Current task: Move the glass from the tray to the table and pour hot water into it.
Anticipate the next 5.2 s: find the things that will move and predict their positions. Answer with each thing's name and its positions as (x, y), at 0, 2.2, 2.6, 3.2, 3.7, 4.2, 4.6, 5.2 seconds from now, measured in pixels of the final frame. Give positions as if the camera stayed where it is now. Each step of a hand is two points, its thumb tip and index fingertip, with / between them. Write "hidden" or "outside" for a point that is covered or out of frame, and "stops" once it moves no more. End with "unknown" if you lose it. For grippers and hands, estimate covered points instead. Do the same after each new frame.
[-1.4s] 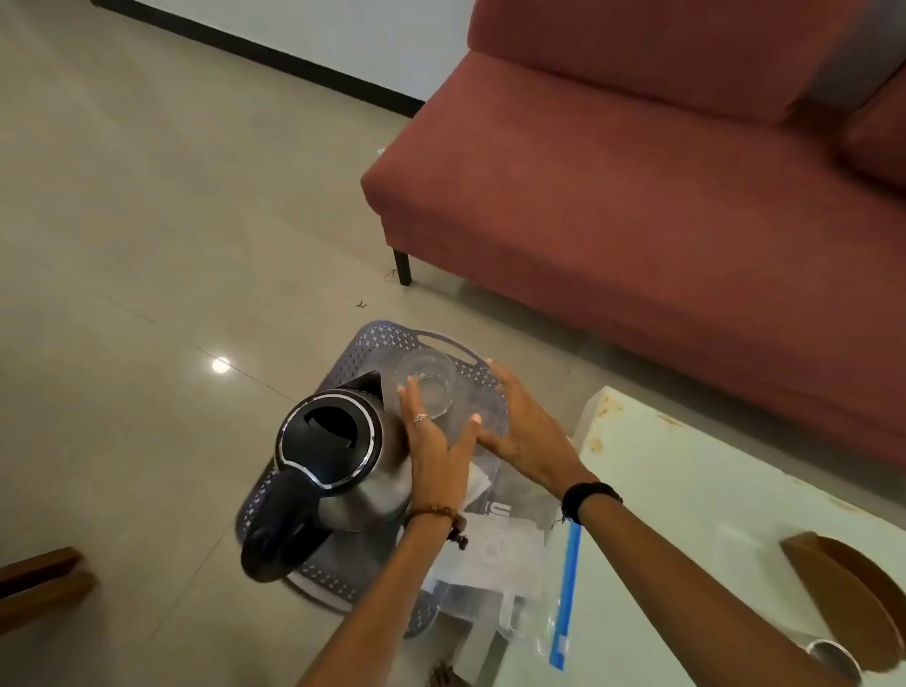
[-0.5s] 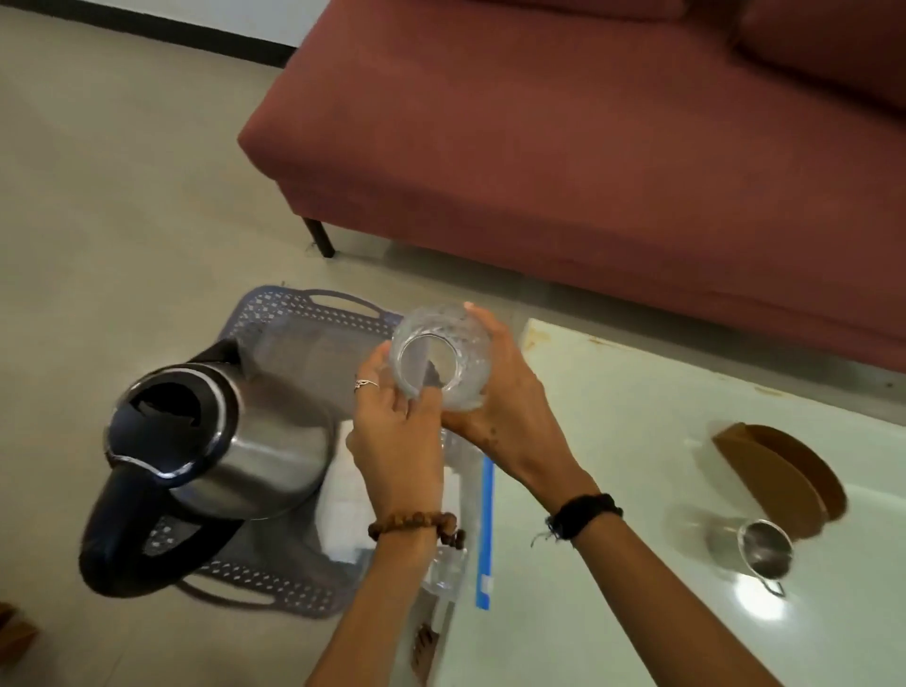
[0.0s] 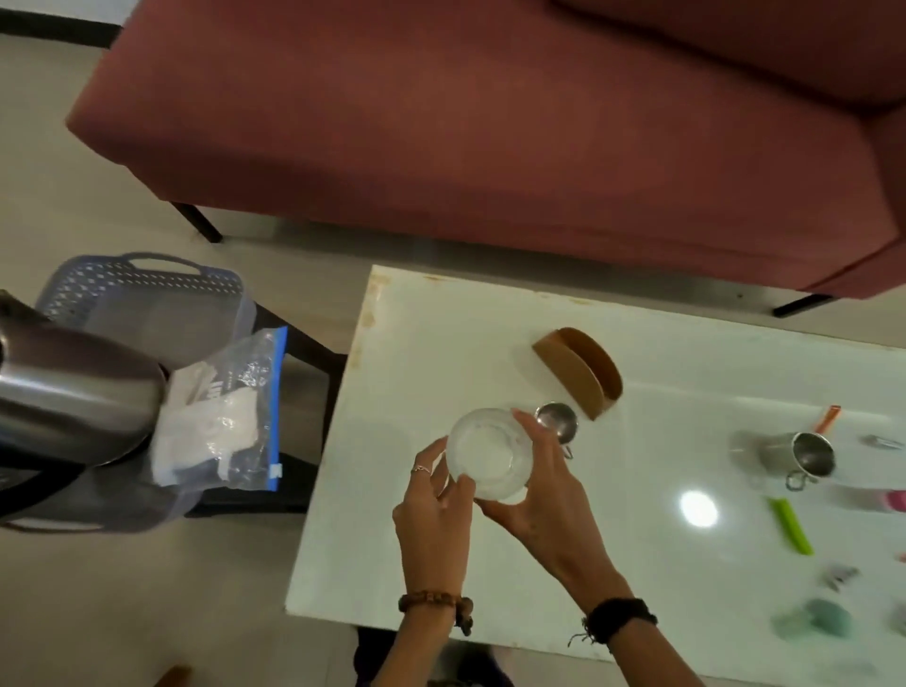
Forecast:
clear drinking glass: (490, 453) (457, 497) stops
steel electric kettle with black handle: (71, 397) (72, 381) outside (235, 468) (586, 540) (590, 581) (553, 570) (552, 562)
right hand: (462, 494)/(505, 409) outside outside outside outside (631, 671)/outside (553, 620)/(600, 667) (510, 557)/(553, 593)

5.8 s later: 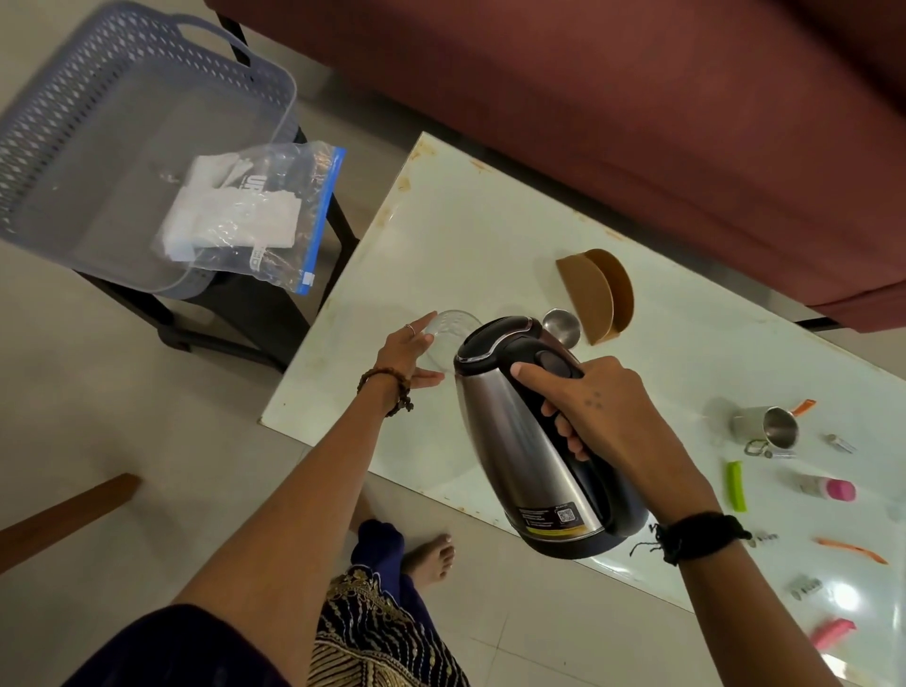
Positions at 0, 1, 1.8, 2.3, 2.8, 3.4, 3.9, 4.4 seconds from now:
steel electric kettle with black handle: (539, 435) (570, 453) (589, 464) (597, 464) (596, 462) (591, 462) (587, 463) (580, 460)
right hand: (515, 368)/(545, 405) (536, 363)/(564, 419) (552, 368)/(583, 424) (551, 364)/(584, 408) (552, 363)/(587, 416) (544, 361)/(578, 410) (542, 361)/(576, 414) (530, 359)/(566, 413)

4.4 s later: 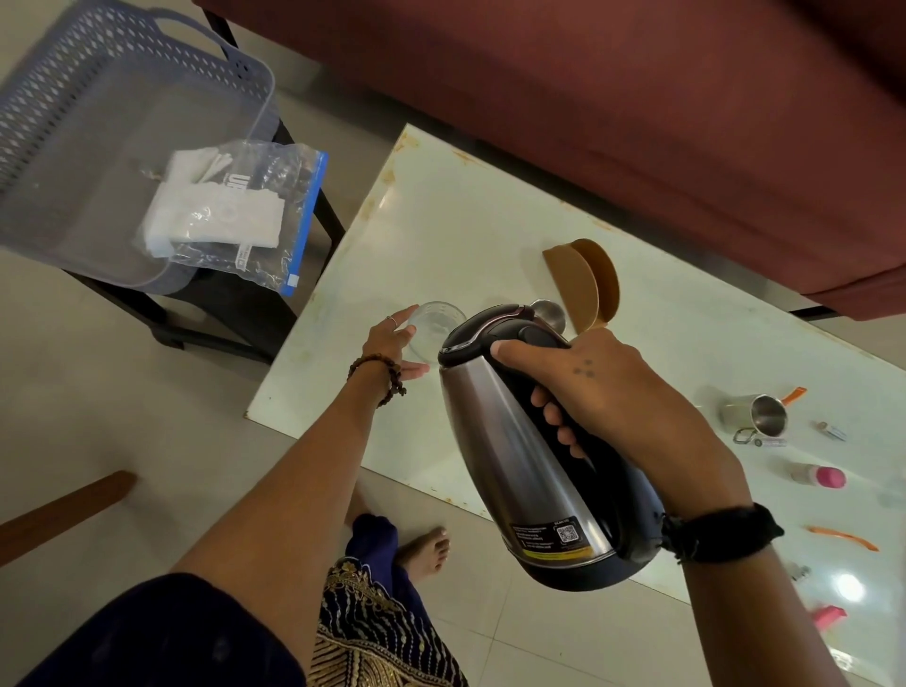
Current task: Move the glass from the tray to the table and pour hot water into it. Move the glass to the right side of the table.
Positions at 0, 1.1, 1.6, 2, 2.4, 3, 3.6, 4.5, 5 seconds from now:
steel electric kettle with black handle: (542, 445) (524, 430) (524, 437) (528, 433) (520, 423) (401, 280) (103, 90) (141, 123) (91, 132)
left hand: (414, 330)/(416, 310) (413, 330)/(417, 311) (413, 329)/(417, 309) (413, 328)/(418, 309) (410, 328)/(415, 310) (241, 292)/(229, 231) outside outside (116, 291)/(79, 243)
right hand: (493, 345)/(529, 398) (507, 370)/(535, 414) (497, 359)/(526, 415) (486, 340)/(516, 392) (498, 357)/(522, 394) (304, 223)/(326, 324) outside outside (120, 241)/(137, 205)

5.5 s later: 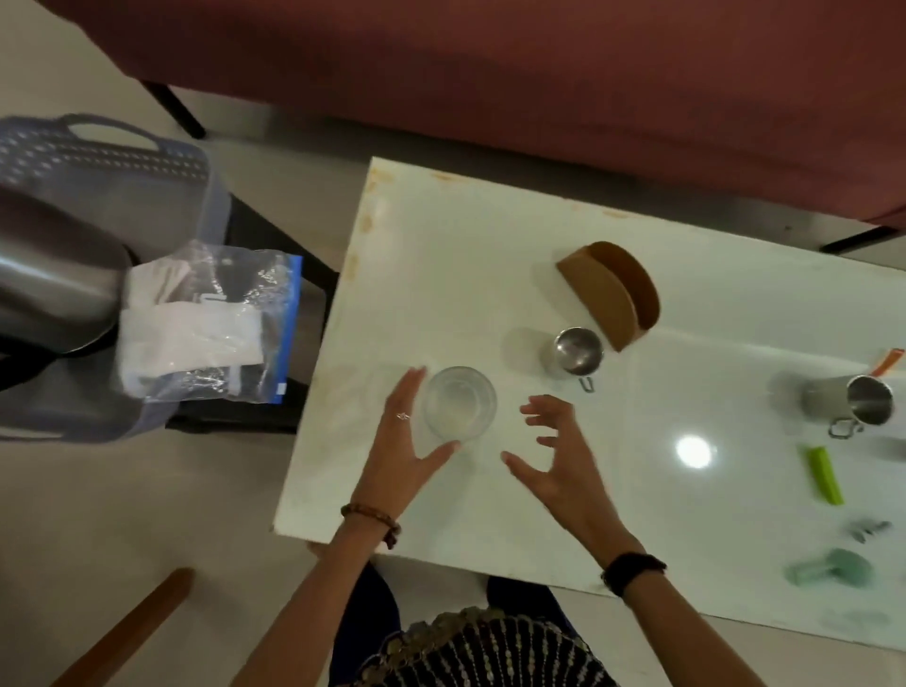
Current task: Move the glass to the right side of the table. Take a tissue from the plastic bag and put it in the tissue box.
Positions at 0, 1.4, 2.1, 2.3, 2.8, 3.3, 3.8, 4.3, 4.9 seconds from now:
clear drinking glass: (459, 404) (801, 452) (804, 319) (792, 313) (787, 308) (787, 313) stops
clear plastic bag with blue zipper: (208, 326) (208, 326) (208, 326) (208, 326) (208, 326) (208, 326) (208, 326) (208, 326) (219, 345)
left hand: (461, 442)/(428, 369) (848, 507)/(791, 400) (848, 359)/(822, 289) (835, 351)/(811, 285) (830, 345)/(805, 280) (831, 356)/(800, 276) (722, 402)/(721, 337) (263, 372)/(212, 307) (238, 416)/(181, 325)
right hand: (496, 458)/(521, 402) (795, 495)/(836, 405) (808, 361)/(833, 290) (795, 353)/(815, 288) (791, 349)/(809, 283) (798, 359)/(815, 286) (757, 396)/(743, 375) (297, 343)/(287, 321) (234, 283)/(231, 273)

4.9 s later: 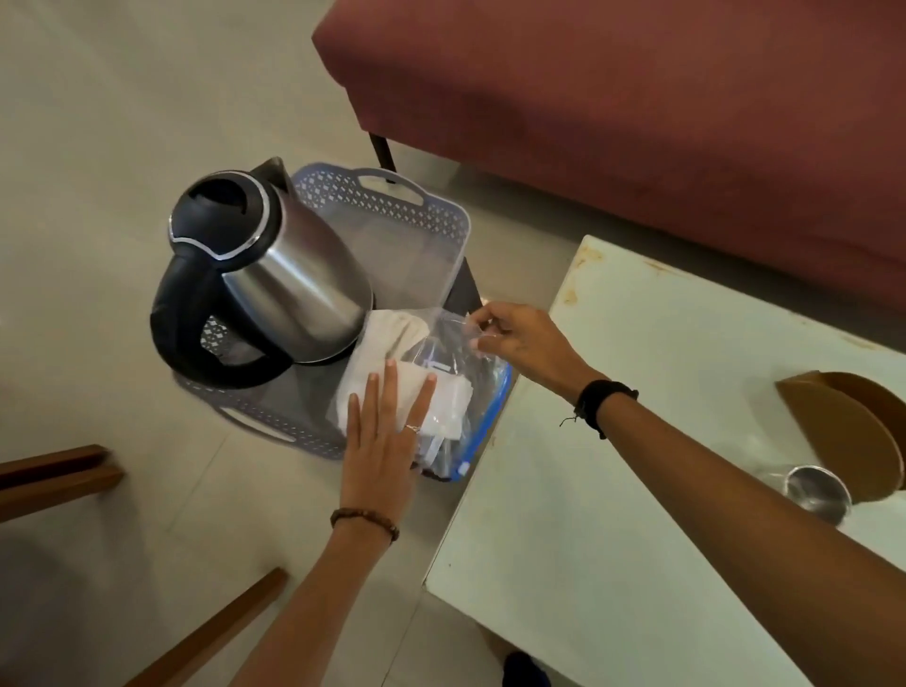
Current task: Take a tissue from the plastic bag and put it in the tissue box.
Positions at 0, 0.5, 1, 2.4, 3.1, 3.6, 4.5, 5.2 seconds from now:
clear plastic bag with blue zipper: (425, 387) (686, 462) (779, 582) (801, 669) (772, 612) (685, 554) (736, 607) (757, 646)
left hand: (433, 462)/(423, 368) (683, 545)/(655, 502) (764, 638)/(750, 635) (671, 573)/(694, 586) (695, 565)/(694, 575) (728, 585)/(714, 583) (719, 610)/(723, 611) (719, 599)/(724, 586)
right hand: (475, 339)/(471, 328) (794, 443)/(794, 432) outside outside (797, 621)/(776, 556) (765, 595)/(736, 573) (759, 629)/(759, 631) (721, 623)/(727, 641)

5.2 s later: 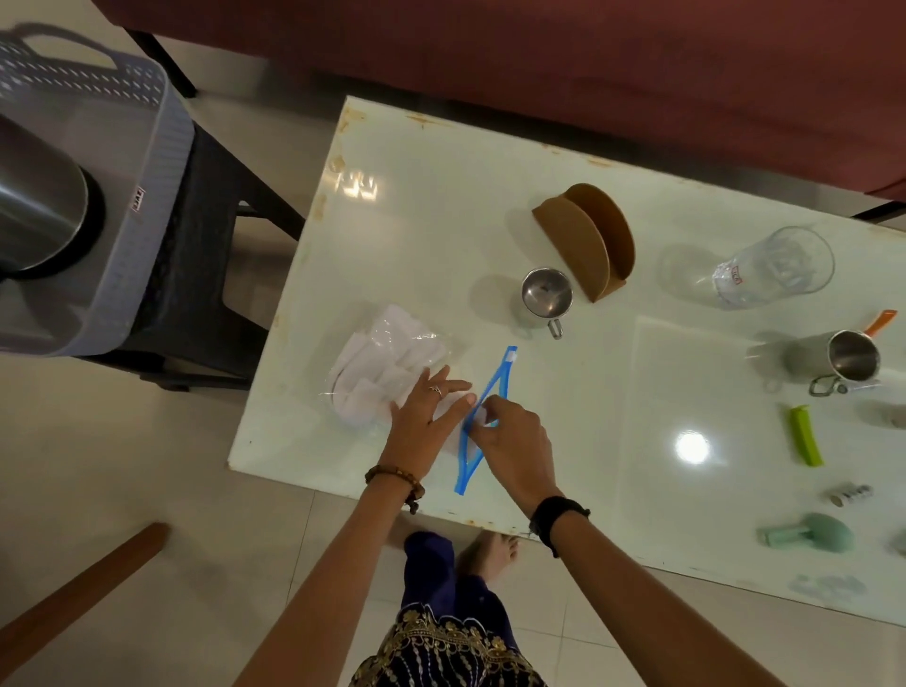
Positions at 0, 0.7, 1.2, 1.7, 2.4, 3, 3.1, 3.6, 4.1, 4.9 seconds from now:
clear plastic bag with blue zipper: (408, 385) (413, 365) stops
white paper tissue: hidden (550, 422) (550, 405) (535, 400) (517, 401) (539, 372) (542, 371) (512, 375) (508, 371) (550, 395)
left hand: (467, 393)/(474, 383) (523, 367)/(557, 376) (516, 355)/(553, 343) (522, 359)/(524, 314) (521, 325)/(554, 325) (490, 333)/(517, 336) (516, 393)/(520, 358) (506, 353)/(529, 329) (477, 334)/(530, 337) (471, 335)/(518, 332)
right hand: (475, 414)/(479, 425) (542, 466)/(541, 433) (567, 395)/(564, 398) (567, 379)/(560, 392) (540, 360)/(571, 358) (584, 320)/(574, 303) (581, 328)/(580, 304) (553, 402)/(537, 356) (517, 437)/(515, 390) (565, 385)/(553, 425)

